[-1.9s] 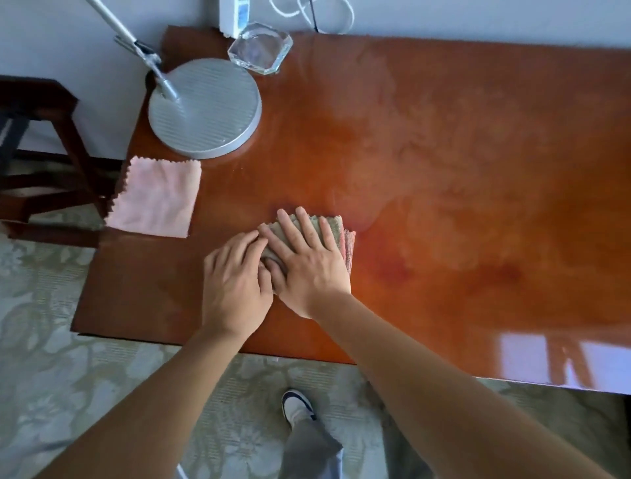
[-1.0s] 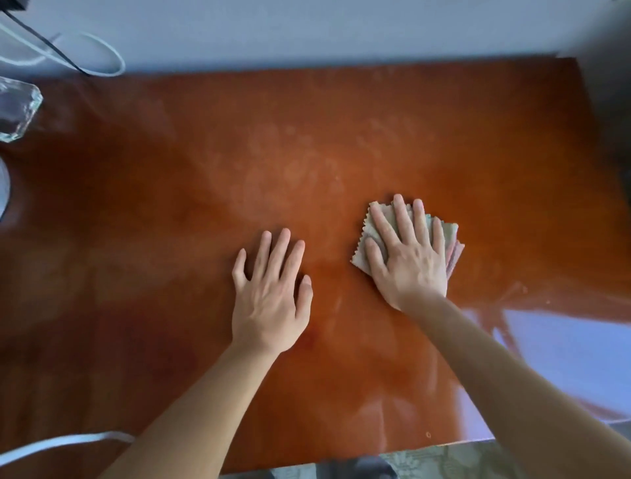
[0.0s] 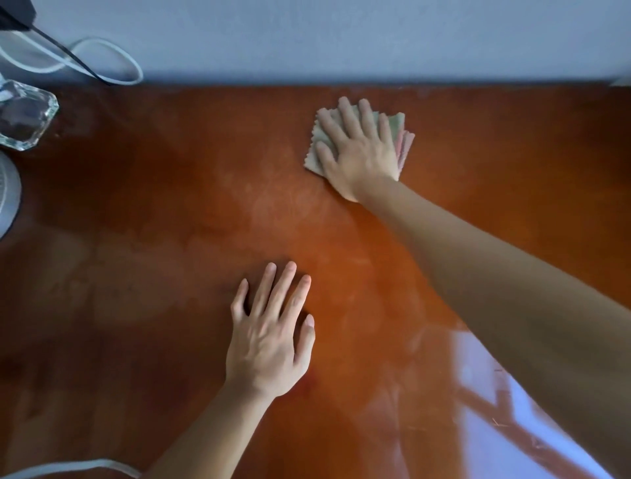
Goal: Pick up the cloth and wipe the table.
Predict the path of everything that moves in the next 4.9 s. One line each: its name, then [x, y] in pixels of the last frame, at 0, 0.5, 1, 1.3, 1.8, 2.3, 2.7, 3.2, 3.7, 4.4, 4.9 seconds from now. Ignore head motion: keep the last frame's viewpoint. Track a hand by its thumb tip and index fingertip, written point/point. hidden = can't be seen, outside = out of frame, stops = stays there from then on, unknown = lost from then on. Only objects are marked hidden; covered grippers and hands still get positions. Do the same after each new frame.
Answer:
folded gray-green cloth with pink edge: [358, 144] [383, 129] [321, 140] [306, 186] [199, 363] [153, 238] [112, 357] [62, 286] outside [18, 447] [283, 428]
left hand: [306, 314]/[302, 276] [308, 314]/[304, 276] [309, 315]/[306, 276] [307, 318]/[304, 282] [91, 354]/[87, 319] [76, 358]/[69, 323] [69, 360]/[68, 324] [63, 367]/[52, 330] outside outside [230, 419]/[241, 385]
right hand: [321, 140]/[325, 110] [347, 123]/[353, 92] [287, 142]/[281, 112] [274, 186]/[272, 152] [172, 374]/[169, 329] [128, 236]/[137, 198] [103, 365]/[101, 325] [50, 283]/[61, 240] outside outside [241, 432]/[247, 378]

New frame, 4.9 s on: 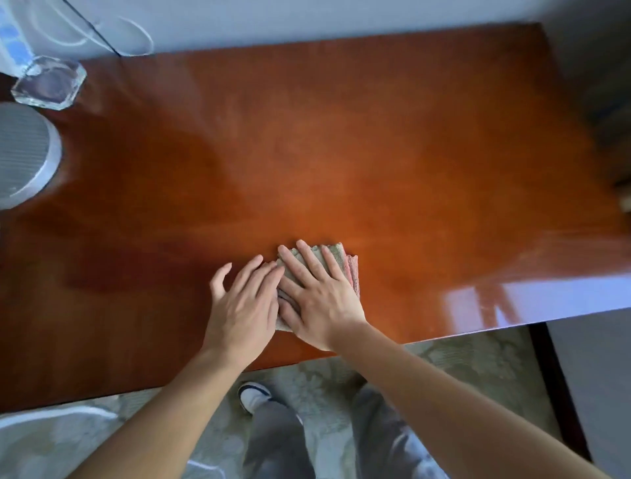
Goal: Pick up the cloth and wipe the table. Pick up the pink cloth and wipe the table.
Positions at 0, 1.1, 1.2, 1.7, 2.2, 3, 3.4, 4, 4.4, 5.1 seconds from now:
folded gray-green cloth with pink edge: [314, 286] [539, 287] [490, 289] [237, 315] outside outside outside stops
pink cloth: outside outside outside outside outside outside outside [89, 234] [77, 304] [71, 367]
left hand: [271, 288]/[275, 266] [452, 287]/[457, 270] [414, 296]/[418, 278] [166, 348]/[166, 323] outside outside outside outside outside outside
right hand: [280, 301]/[277, 268] [501, 283]/[496, 249] [453, 288]/[446, 255] [202, 329]/[195, 294] outside outside outside [48, 240]/[51, 207] [31, 317]/[33, 284] [31, 384]/[33, 344]

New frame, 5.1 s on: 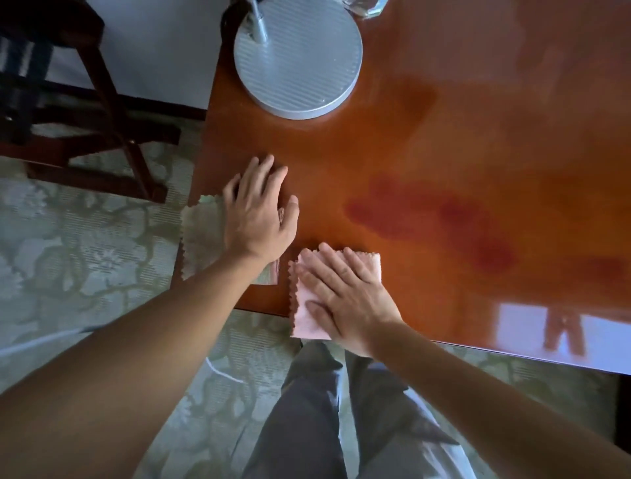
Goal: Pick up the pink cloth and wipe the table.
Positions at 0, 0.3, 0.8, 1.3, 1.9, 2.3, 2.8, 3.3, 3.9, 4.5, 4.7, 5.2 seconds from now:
pink cloth: [335, 294] [395, 206] [419, 146] [406, 90] [445, 44] [440, 92] [461, 101] [461, 94] [463, 118] [416, 218] [370, 289] [409, 294]
left hand: [288, 195]/[279, 170] [321, 195]/[324, 171] [356, 161]/[355, 136] [356, 162]/[356, 137] [408, 140]/[396, 115] [407, 139]/[396, 111] [407, 139]/[393, 112] [407, 139]/[393, 112] [402, 139]/[396, 110] [411, 136]/[405, 115] [412, 153]/[407, 118] [435, 181]/[436, 151]
right hand: [312, 300]/[305, 262] [370, 201]/[374, 165] [395, 139]/[402, 103] [381, 86]/[389, 46] [426, 37]/outside [423, 96]/[410, 68] [441, 105]/[434, 68] [441, 91]/[441, 55] [441, 116]/[443, 77] [389, 218]/[392, 181] [342, 301]/[336, 258] [385, 301]/[380, 258]

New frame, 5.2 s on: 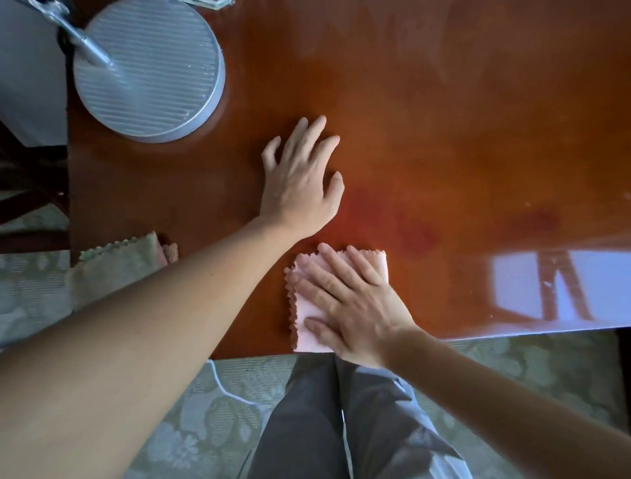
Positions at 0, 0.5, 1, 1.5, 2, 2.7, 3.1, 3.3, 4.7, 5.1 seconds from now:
pink cloth: [338, 300] [388, 280] [394, 209] [394, 163] [388, 106] [382, 85] [401, 72] [394, 2] [411, 13] outside
left hand: [334, 172]/[331, 139] [339, 168]/[336, 138] [337, 165]/[335, 137] [335, 167]/[335, 139] [335, 167]/[330, 137] [338, 168]/[328, 145] [354, 92]/[334, 73] [354, 99]/[334, 74] stops
right hand: [310, 316]/[299, 269] [354, 291]/[349, 242] [362, 217]/[361, 171] [360, 172]/[356, 127] [355, 111]/[352, 69] [353, 97]/[341, 59] [372, 89]/[353, 54] [365, 5]/outside [382, 20]/outside outside

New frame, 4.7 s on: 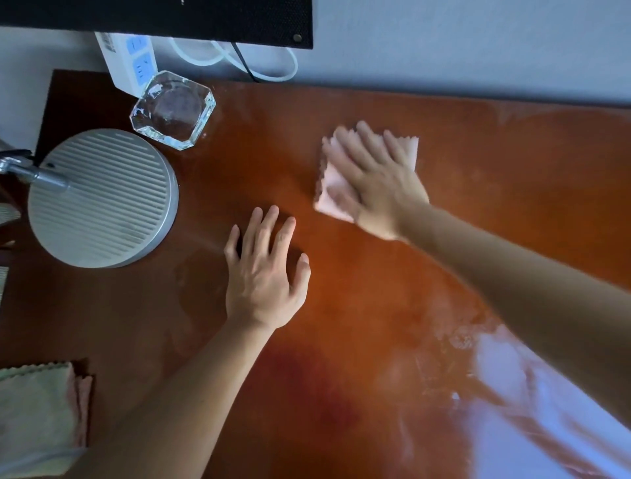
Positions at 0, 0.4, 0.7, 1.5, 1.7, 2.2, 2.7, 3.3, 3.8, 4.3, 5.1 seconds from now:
pink cloth: [366, 180] [381, 163] [369, 229] [357, 305] [360, 230] [346, 351] [355, 397] [350, 427] [396, 380] [430, 386] [431, 349]
left hand: [299, 251]/[285, 219] [300, 252]/[286, 218] [298, 252]/[285, 218] [299, 253]/[285, 218] [300, 252]/[285, 217] [301, 273]/[302, 232] [301, 335]/[306, 297] [307, 330]/[306, 294] [317, 343]/[315, 300] [370, 357]/[375, 313] [371, 355]/[373, 315]
right hand: [334, 186]/[332, 143] [351, 167]/[347, 126] [336, 239]/[333, 192] [327, 324]/[317, 278] [326, 237]/[328, 191] [312, 361]/[312, 308] [319, 404]/[326, 348] [312, 435]/[323, 375] [358, 382]/[371, 326] [396, 389]/[403, 332] [394, 348]/[406, 297]

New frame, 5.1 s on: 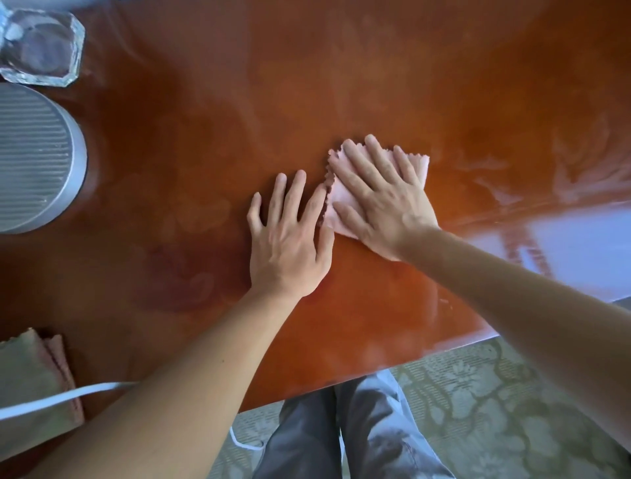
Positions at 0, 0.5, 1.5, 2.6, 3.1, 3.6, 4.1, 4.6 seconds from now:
pink cloth: [376, 193] [369, 183] [362, 164] [350, 59] [353, 21] outside [365, 15] [370, 114]
left hand: [323, 217]/[317, 187] [323, 215]/[310, 184] [309, 189]/[300, 164] [313, 113]/[300, 92] stops
right hand: [341, 202]/[340, 157] [335, 192]/[332, 148] [331, 177]/[325, 135] [319, 65]/[311, 29] [319, 18]/outside outside [335, 14]/outside [340, 126]/[330, 91]

